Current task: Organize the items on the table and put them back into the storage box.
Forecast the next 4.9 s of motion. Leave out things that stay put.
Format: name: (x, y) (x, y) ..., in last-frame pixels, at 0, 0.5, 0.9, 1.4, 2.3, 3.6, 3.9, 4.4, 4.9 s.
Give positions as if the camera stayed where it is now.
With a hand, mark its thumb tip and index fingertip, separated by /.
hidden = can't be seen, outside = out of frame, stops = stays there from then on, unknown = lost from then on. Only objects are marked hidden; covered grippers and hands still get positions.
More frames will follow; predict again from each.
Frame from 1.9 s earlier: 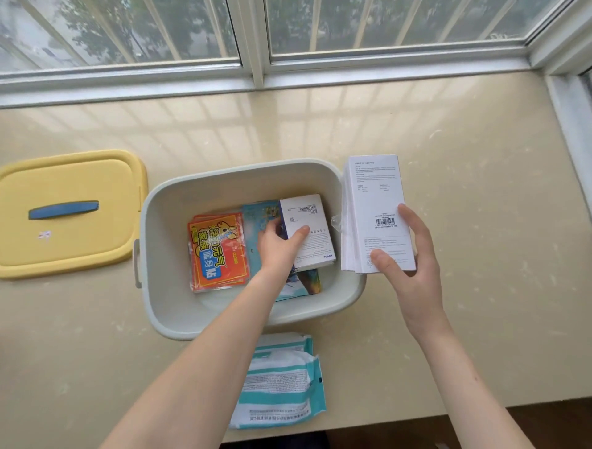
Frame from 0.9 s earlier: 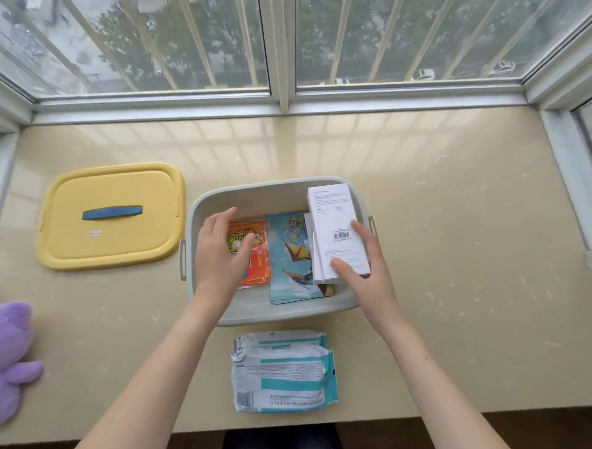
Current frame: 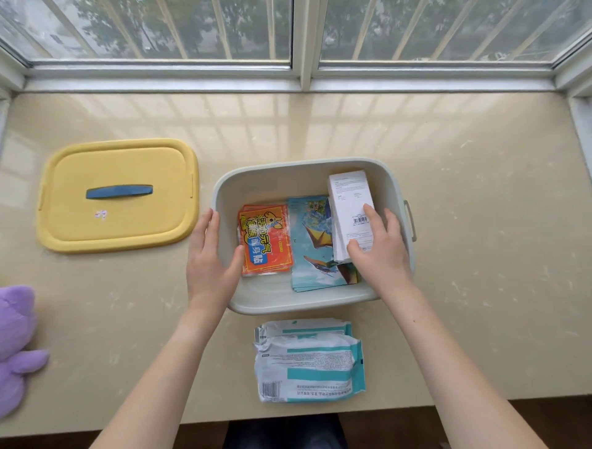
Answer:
white and teal wipes packs: (309, 361) (309, 361) (309, 361) (309, 361) (309, 361) (306, 360) (306, 361) (302, 366) (297, 374)
left hand: (239, 246)/(213, 213) (236, 247)/(213, 213) (236, 248)/(213, 213) (235, 246)/(215, 213) outside/(174, 448) (248, 381)/(234, 350) (256, 391)/(241, 363) (262, 392)/(247, 365) (243, 411)/(231, 374)
right hand: (353, 240)/(369, 205) (330, 242)/(349, 202) (350, 236)/(361, 199) (344, 226)/(356, 199) outside/(368, 381) (304, 363)/(291, 320) (306, 361)/(322, 318) (307, 389)/(311, 336) (300, 399)/(301, 341)

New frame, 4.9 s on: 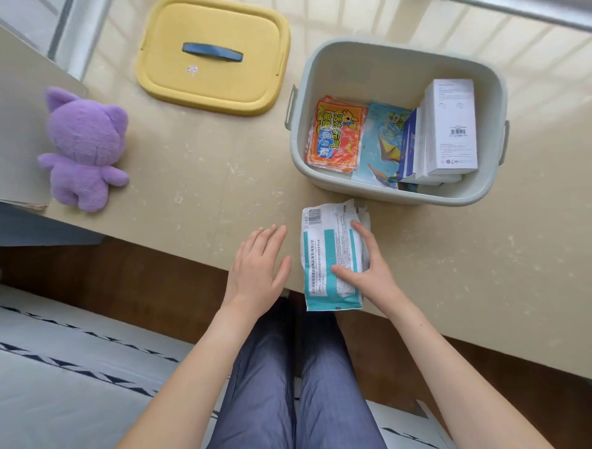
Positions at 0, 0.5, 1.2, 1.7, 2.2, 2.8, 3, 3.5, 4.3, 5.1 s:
white and teal wipes packs: (333, 256) (318, 288) (115, 188) (77, 151) (146, 159) (100, 138) (79, 123) (285, 202) (393, 88) (342, 122)
purple plush toy: (85, 150) (85, 150) (85, 150) (94, 146) (125, 158) (104, 130) (88, 86) (212, 119) (269, 113) (259, 133)
left hand: (286, 255)/(280, 229) (201, 284)/(197, 236) outside (5, 156)/outside (100, 174)/(46, 143) outside outside (90, 158)/(76, 82) (277, 120)/(239, 81) (271, 132)/(234, 102)
right hand: (334, 269)/(349, 225) (327, 308)/(353, 234) (118, 206)/(170, 125) (79, 162)/(108, 112) (144, 167)/(168, 135) (101, 151)/(141, 104) (83, 144)/(142, 80) (283, 226)/(370, 173) (393, 108)/(433, 54) (340, 133)/(363, 95)

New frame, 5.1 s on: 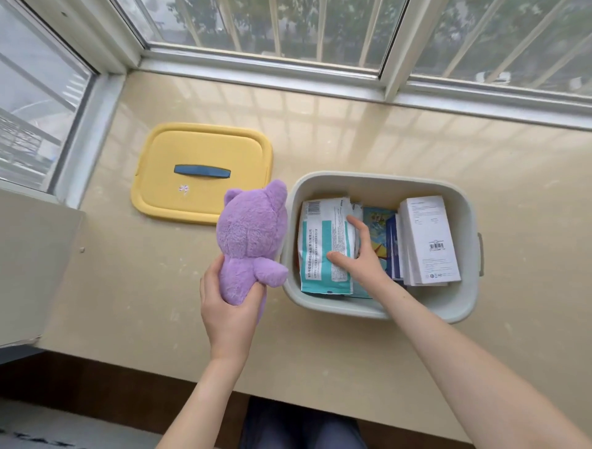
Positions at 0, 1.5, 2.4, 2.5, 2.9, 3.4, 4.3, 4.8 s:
purple plush toy: (251, 245) (252, 255) (394, 259) (406, 247) (388, 242) (390, 243) (376, 254) (376, 254)
left hand: (261, 282)/(225, 254) (253, 302)/(221, 260) (392, 299)/(362, 260) (401, 283)/(379, 250) (386, 261)/(364, 240) (390, 265)/(369, 225) (400, 260)/(377, 225) (477, 413)/(443, 312)
right hand: (327, 254)/(344, 217) (351, 252)/(360, 227) (487, 292)/(490, 264) (477, 275)/(481, 249) (456, 257)/(459, 235) (452, 261)/(455, 236) (470, 259)/(474, 230) outside

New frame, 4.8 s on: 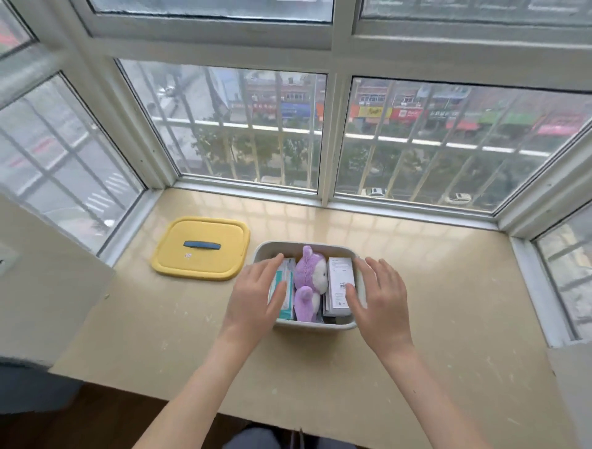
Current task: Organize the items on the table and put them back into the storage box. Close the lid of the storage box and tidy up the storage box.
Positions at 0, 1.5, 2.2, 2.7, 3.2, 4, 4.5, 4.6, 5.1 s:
yellow lid with blue handle: (202, 247) (202, 247) (202, 247) (171, 236) (216, 222) (313, 285) (307, 281) (305, 282) (304, 297)
left hand: (282, 280)/(280, 257) (61, 259)/(70, 253) (170, 257)/(160, 245) (123, 245)/(117, 231) (149, 230)/(151, 212) (269, 302)/(258, 287) (263, 298)/(251, 281) (261, 301)/(249, 282) (256, 315)/(246, 293)
right hand: (353, 284)/(360, 264) (144, 259)/(161, 246) (220, 261)/(235, 251) (198, 250)/(215, 239) (250, 254)/(275, 239) (348, 305)/(366, 289) (339, 301)/(358, 285) (338, 304)/(357, 287) (336, 323)/(358, 306)

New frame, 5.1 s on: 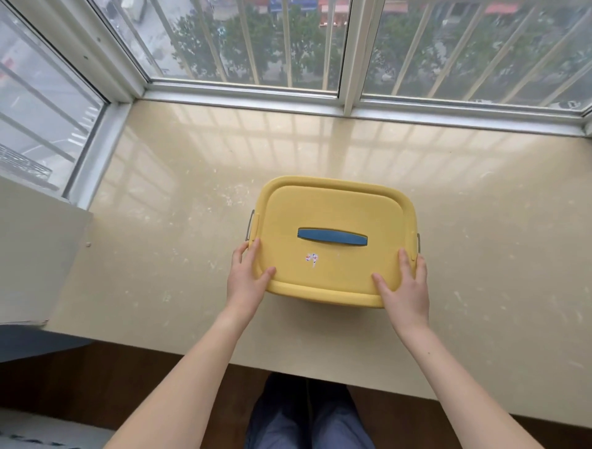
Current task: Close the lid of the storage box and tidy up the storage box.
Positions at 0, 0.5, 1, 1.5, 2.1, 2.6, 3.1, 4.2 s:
yellow lid with blue handle: (333, 241) (332, 244) (331, 244) (332, 244) (331, 243) (332, 244) (332, 243) (336, 220)
gray plastic storage box: (333, 252) (333, 252) (333, 252) (333, 252) (333, 252) (333, 252) (333, 254) (335, 232)
left hand: (272, 266)/(256, 238) (259, 246)/(246, 219) (263, 236)/(255, 214) (265, 237)/(249, 219) (264, 238)/(252, 219) (263, 239)/(254, 220) (276, 253)/(251, 221) (284, 236)/(264, 215)
right hand: (376, 272)/(404, 249) (390, 266)/(412, 243) (387, 261)/(403, 238) (387, 261)/(421, 240) (387, 260)/(416, 243) (389, 261)/(419, 243) (382, 269)/(417, 248) (384, 239)/(421, 210)

